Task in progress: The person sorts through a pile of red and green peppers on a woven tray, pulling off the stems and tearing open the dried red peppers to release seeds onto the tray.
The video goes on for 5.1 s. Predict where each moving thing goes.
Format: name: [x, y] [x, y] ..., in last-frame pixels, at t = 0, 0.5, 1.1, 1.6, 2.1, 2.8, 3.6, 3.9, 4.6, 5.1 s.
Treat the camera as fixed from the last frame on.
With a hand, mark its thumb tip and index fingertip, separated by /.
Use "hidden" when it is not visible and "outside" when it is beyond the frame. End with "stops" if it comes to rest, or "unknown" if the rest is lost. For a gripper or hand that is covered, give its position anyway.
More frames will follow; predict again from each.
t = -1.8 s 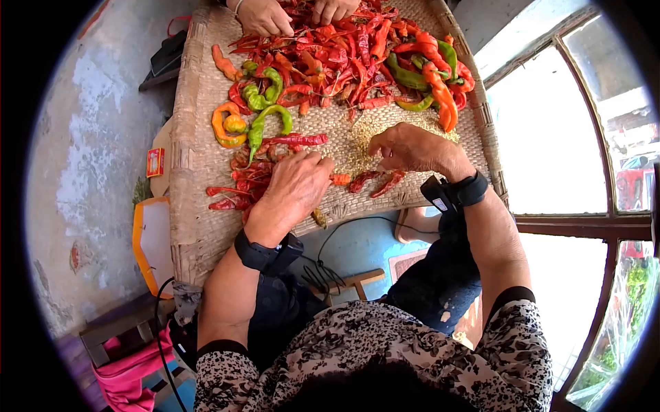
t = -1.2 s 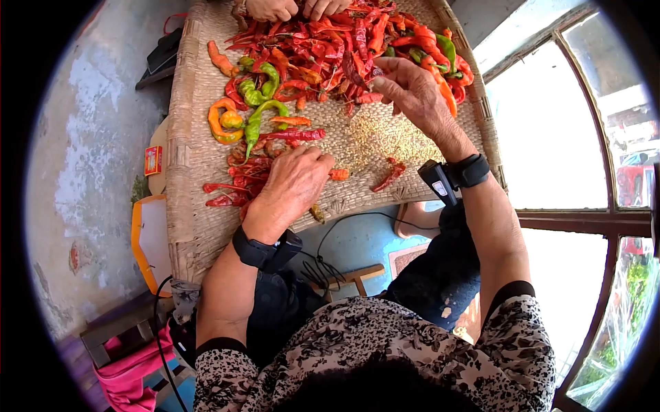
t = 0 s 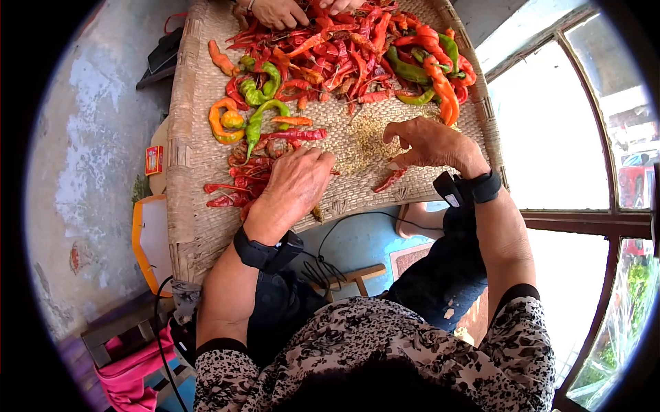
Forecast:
wrinkled red dried pepper: [390, 180] [368, 163] hidden hidden hidden hidden hidden hidden hidden hidden
slim orange pepper: [293, 121] [293, 121] [293, 121] [341, 128] [354, 102] hidden hidden hidden hidden hidden
long red pepper: [297, 134] [297, 134] [297, 134] [323, 136] [341, 162] [341, 162] [333, 143] [344, 137] hidden hidden
long hooked green pepper: [257, 116] [257, 116] [257, 116] [257, 116] [257, 116] [302, 106] [227, 90] stops
curved yellow-orange pepper: [217, 122] [217, 122] [217, 122] [217, 122] [217, 122] [217, 122] [220, 121] [226, 132] stops
bunch of dried red peppers: [244, 180] [244, 180] [244, 180] [244, 180] [244, 180] [244, 180] [244, 180] [288, 177] [323, 142] [316, 138]
left hand: [325, 172]/[321, 164] [324, 172]/[321, 164] [320, 172]/[322, 164] [316, 175]/[320, 168] [315, 158]/[311, 149] [301, 140]/[310, 129] [270, 121]/[275, 104] [276, 180]/[256, 135] [301, 158]/[306, 121] [338, 184]/[331, 169]
right hand: [390, 163]/[387, 135] [388, 165]/[391, 161] [316, 141]/[301, 107] [345, 141]/[348, 128] [354, 119]/[360, 114] [335, 145]/[333, 134] [348, 169]/[337, 148] [362, 168]/[346, 133] [376, 137]/[376, 134] [382, 105]/[381, 103]

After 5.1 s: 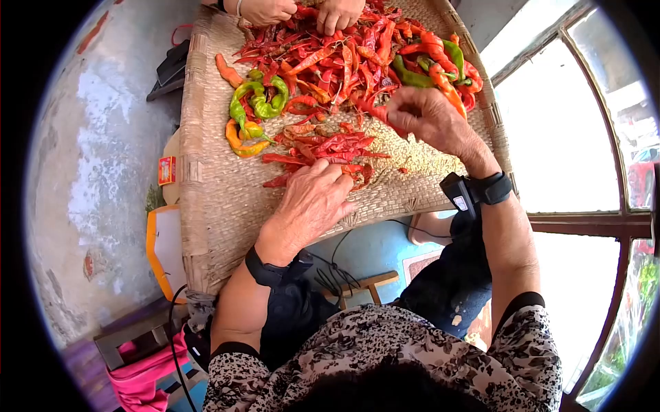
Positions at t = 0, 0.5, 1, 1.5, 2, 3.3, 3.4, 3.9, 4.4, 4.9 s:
left hand: [348, 196]/[341, 182] [340, 182]/[336, 176] [336, 177]/[337, 165] [335, 174]/[335, 169] [334, 175]/[333, 169] [328, 173]/[329, 169] [332, 169]/[336, 162] [336, 157]/[333, 142] [332, 173]/[334, 160] [338, 174]/[339, 159]
right hand: [389, 118]/[388, 116] [358, 186]/[348, 172] [375, 169]/[370, 159] [361, 155]/[356, 139] [358, 170]/[360, 159] [356, 189]/[353, 176] [353, 192]/[351, 179] [370, 171]/[371, 163] [364, 162]/[358, 145] [356, 168]/[352, 157]

